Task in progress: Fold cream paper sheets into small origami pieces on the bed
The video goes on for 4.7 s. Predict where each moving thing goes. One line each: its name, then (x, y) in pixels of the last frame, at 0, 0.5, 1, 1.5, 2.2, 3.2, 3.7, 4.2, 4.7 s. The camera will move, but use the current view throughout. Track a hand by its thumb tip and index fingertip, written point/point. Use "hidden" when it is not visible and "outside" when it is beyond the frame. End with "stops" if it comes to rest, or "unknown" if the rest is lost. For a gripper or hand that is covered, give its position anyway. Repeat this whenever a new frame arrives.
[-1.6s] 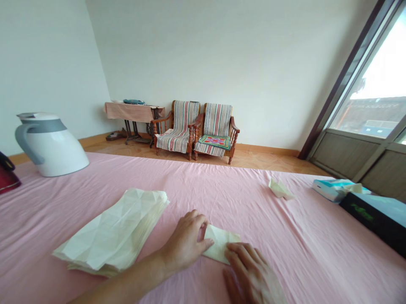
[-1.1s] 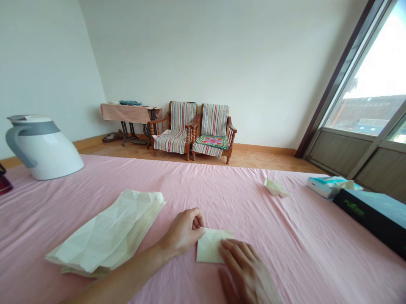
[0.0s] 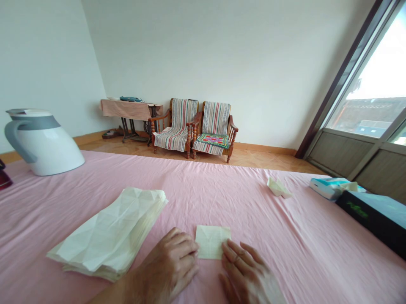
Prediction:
small folded cream paper: (213, 242) (214, 242) (218, 241) (217, 244) (219, 246) (219, 253) stops
left hand: (201, 265)/(201, 273) (199, 257)/(198, 265) (206, 265)/(208, 274) (202, 278)/(201, 286) (203, 259)/(205, 251) (208, 254)/(212, 222) (191, 243)/(200, 220) (211, 274)/(212, 288) (211, 275)/(210, 293)
right hand: (226, 268)/(219, 257) (233, 260)/(224, 247) (220, 275)/(210, 260) (236, 265)/(228, 253) (239, 261)/(230, 246) (245, 263)/(231, 259) (247, 259)/(232, 251) (238, 261)/(228, 268) (230, 261)/(227, 265)

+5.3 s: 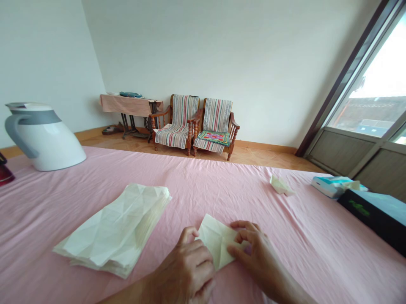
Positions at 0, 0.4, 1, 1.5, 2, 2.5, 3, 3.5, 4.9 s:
left hand: (217, 273)/(214, 291) (217, 277)/(227, 273) (225, 281)/(222, 280) (223, 280)/(219, 284) (204, 264)/(216, 277) (223, 270)/(226, 280) (223, 275)/(228, 275) (222, 276)/(225, 279) (216, 275)/(233, 276)
right hand: (234, 244)/(236, 253) (236, 246)/(238, 255) (235, 248)/(238, 255) (234, 247)/(236, 253) (235, 247)/(237, 254) (235, 246)/(236, 253) (236, 247)/(235, 254) (236, 247)/(236, 254) (243, 267)/(232, 257)

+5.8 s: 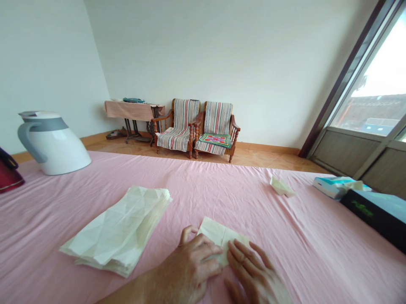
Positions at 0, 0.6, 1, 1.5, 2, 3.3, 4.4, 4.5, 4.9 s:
left hand: (211, 273)/(225, 276) (204, 268)/(222, 268) (209, 256)/(214, 257) (217, 271)/(213, 282) (214, 259)/(209, 262) (207, 247)/(203, 250) stops
right hand: (231, 270)/(225, 253) (242, 269)/(227, 260) (238, 268)/(224, 260) (231, 270)/(223, 272) (230, 272)/(222, 278) (233, 267)/(223, 270) (249, 285)/(227, 274) (247, 282)/(226, 273) (234, 283)/(221, 273)

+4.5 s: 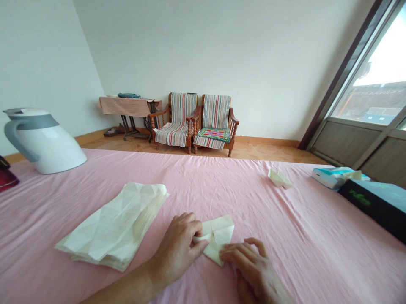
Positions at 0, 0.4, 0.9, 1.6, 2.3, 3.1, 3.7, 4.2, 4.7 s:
left hand: (204, 242)/(199, 244) (203, 241)/(198, 244) (204, 241)/(201, 240) (214, 297)/(216, 250) (212, 275)/(223, 259) (217, 280)/(220, 267) (213, 264)/(218, 261) (204, 300)/(221, 255) outside/(219, 253)
right hand: (242, 273)/(221, 266) (229, 274)/(217, 266) (228, 273)/(220, 267) (226, 276)/(219, 268) (225, 275)/(215, 267) (239, 268)/(223, 268) (235, 267)/(219, 255) (234, 252)/(225, 231) (220, 277)/(211, 239)

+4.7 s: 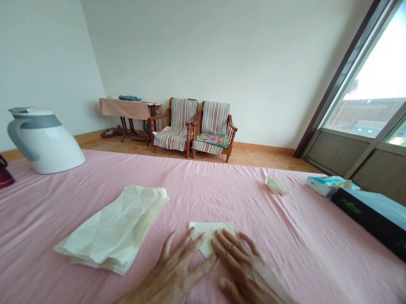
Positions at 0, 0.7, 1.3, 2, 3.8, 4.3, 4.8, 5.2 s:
left hand: outside/(220, 257) (200, 296)/(218, 258) (212, 284)/(218, 255) (206, 247)/(212, 224) (205, 235)/(212, 228) (206, 233)/(214, 240) (210, 240)/(218, 240) (211, 241)/(217, 240)
right hand: (220, 282)/(212, 243) (226, 267)/(217, 245) (224, 245)/(227, 242) (231, 241)/(223, 223) (228, 235)/(221, 238) (229, 235)/(217, 239) (235, 242)/(221, 244) (241, 242)/(225, 237)

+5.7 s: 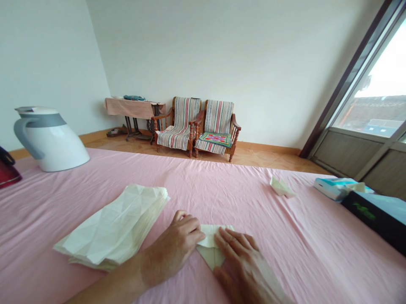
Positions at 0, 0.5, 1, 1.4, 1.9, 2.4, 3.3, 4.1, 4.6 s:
left hand: (202, 238)/(202, 248) (191, 254)/(200, 251) (193, 245)/(182, 255) (197, 239)/(198, 231) (197, 238)/(198, 236) (203, 235)/(208, 237) (208, 247)/(204, 255) (196, 241)/(193, 246) (199, 236)/(189, 241)
right hand: (221, 265)/(214, 237) (212, 273)/(212, 237) (227, 252)/(225, 238) (233, 241)/(230, 232) (236, 244)/(228, 218) (235, 238)/(229, 242) (227, 253)/(223, 259) (233, 243)/(238, 256) (234, 242)/(240, 253)

